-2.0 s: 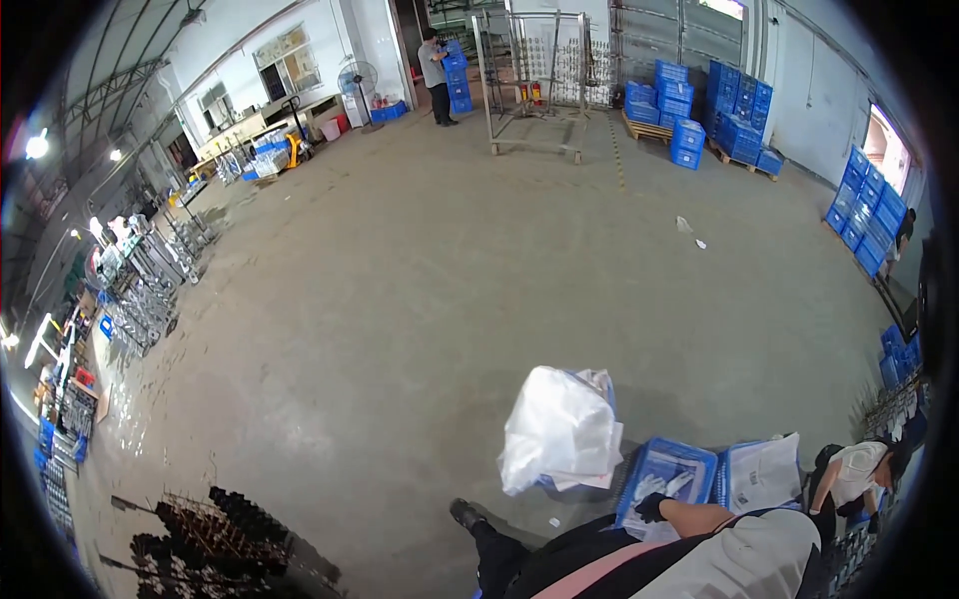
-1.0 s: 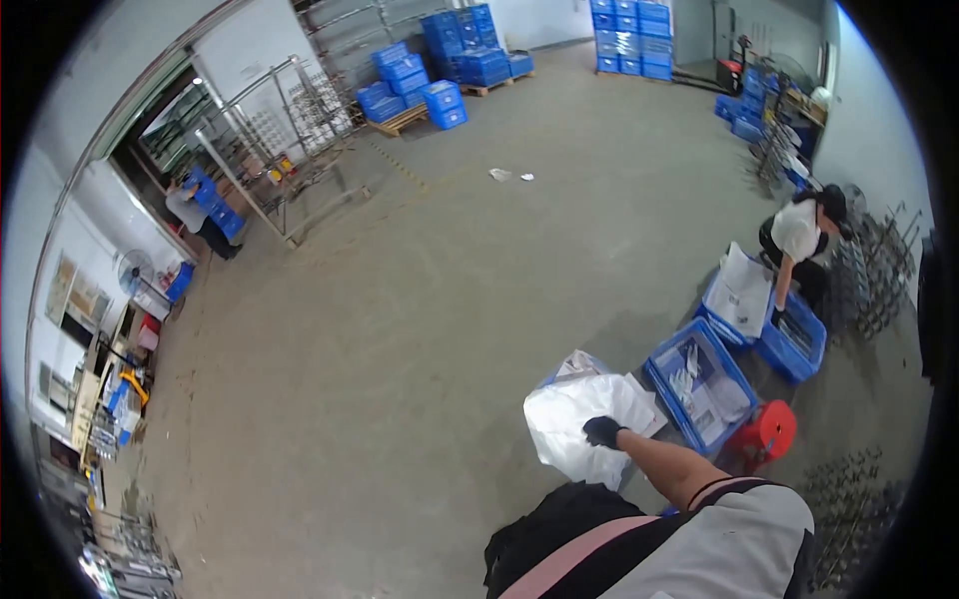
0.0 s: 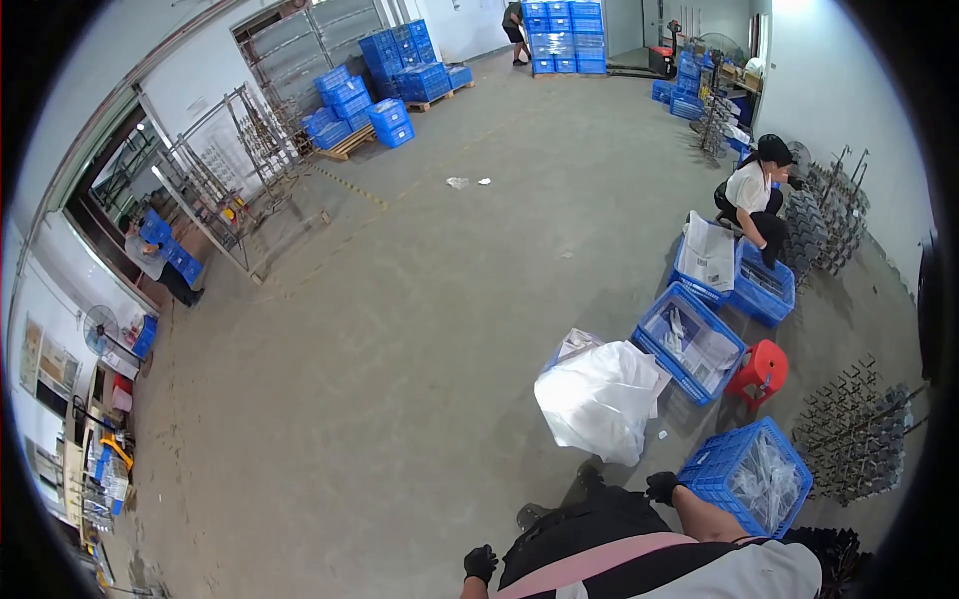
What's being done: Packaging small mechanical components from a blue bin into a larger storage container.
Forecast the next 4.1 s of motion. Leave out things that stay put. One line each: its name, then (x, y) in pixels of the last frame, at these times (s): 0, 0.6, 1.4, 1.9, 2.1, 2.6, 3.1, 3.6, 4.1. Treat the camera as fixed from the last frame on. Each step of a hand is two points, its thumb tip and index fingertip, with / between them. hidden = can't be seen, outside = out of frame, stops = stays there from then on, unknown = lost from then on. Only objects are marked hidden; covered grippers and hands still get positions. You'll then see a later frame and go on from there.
right hand: (646, 497)/(650, 488) (626, 477)/(629, 470) (638, 488)/(633, 481) stops

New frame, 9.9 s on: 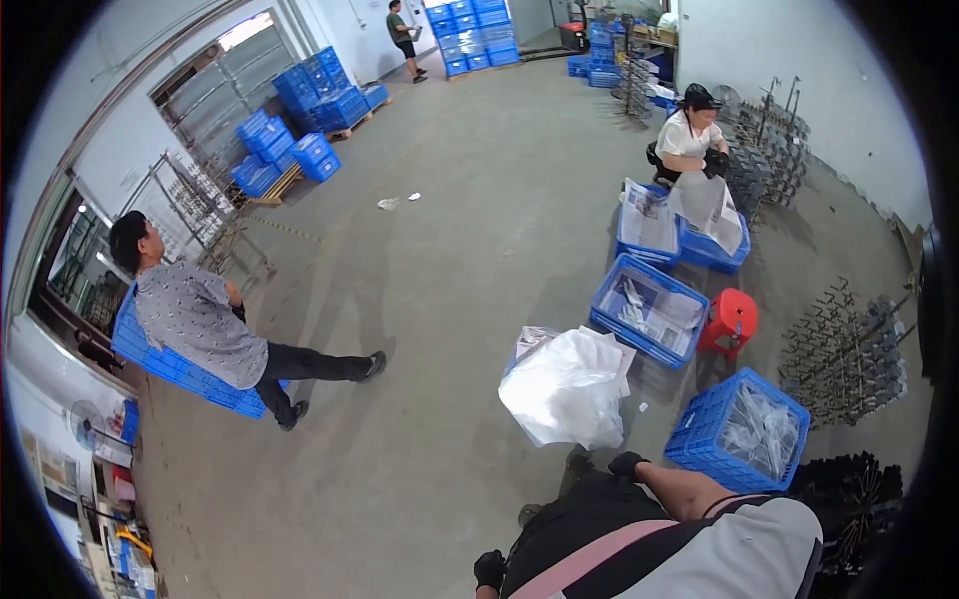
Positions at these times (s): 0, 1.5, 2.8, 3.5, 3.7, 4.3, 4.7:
left hand: (505, 556)/(499, 558) (498, 556)/(497, 556) (488, 566)/(486, 565) (466, 560)/(471, 566) (474, 549)/(478, 555) (496, 543)/(493, 541) (486, 517)/(481, 518)
right hand: (624, 478)/(616, 472) (622, 478)/(617, 473) (609, 486)/(609, 482) (651, 280)/(624, 276) (666, 242)/(642, 242) (635, 277)/(627, 281) (642, 273)/(640, 276)

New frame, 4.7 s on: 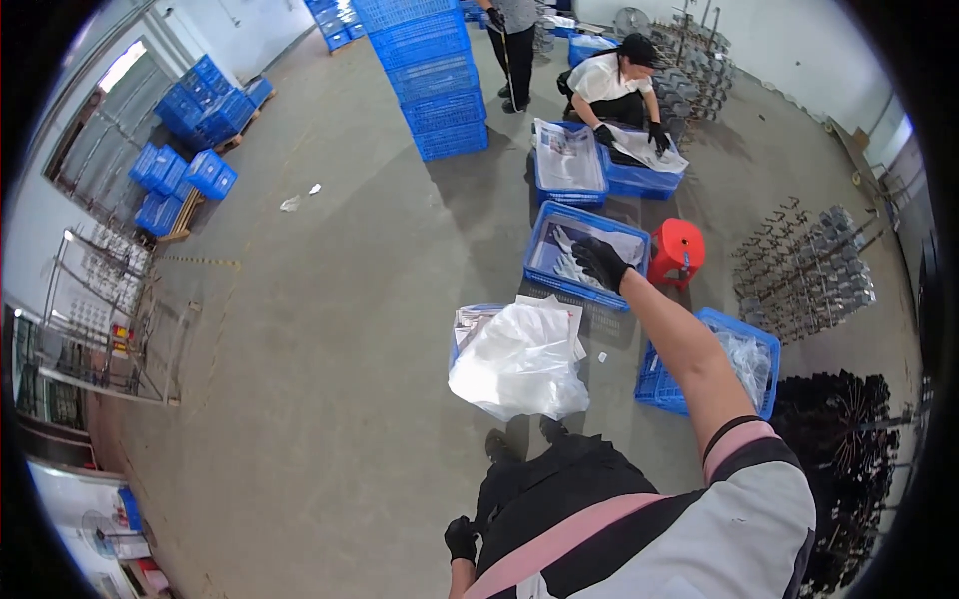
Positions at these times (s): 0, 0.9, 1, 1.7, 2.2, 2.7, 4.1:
yellow-black striped hook rod: (508, 67) (508, 67) (508, 67) (508, 67) (508, 67) (422, 353) (600, 491)
left hand: (475, 524)/(470, 526) (469, 480)/(472, 483) (502, 497)/(506, 501) (474, 499)/(472, 504) (404, 398)/(391, 387) (406, 396)/(404, 403) (534, 424)/(532, 408)
right hand: (573, 243)/(571, 243) (561, 183)/(564, 174) (566, 197)/(567, 190) (570, 361)/(568, 364) (530, 448)/(530, 444) (503, 451)/(508, 446) (660, 557)/(650, 547)

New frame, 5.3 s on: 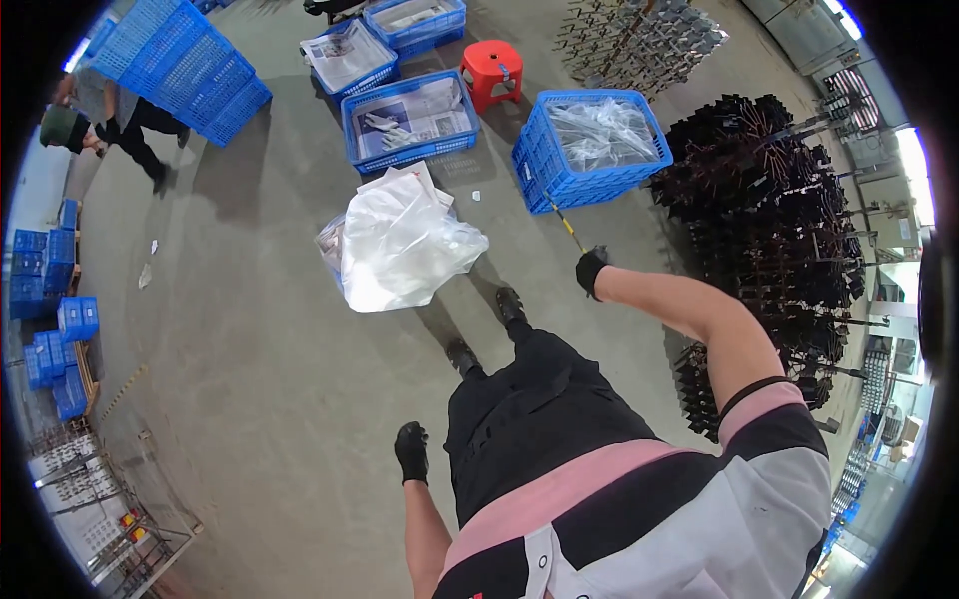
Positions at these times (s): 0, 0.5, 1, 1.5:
yellow-black striped hook rod: (563, 220) (556, 228) (570, 233) (622, 264)
stack of blue crates with bagged parts: (589, 148) (588, 146) (589, 146) (628, 153)
left hand: (416, 424)/(418, 424) (403, 455)/(406, 456) (481, 511)/(480, 509) (466, 526)/(468, 524)
right hand: (598, 282)/(594, 275) (574, 297)/(573, 288) (590, 302)/(587, 291) (617, 343)/(619, 330)

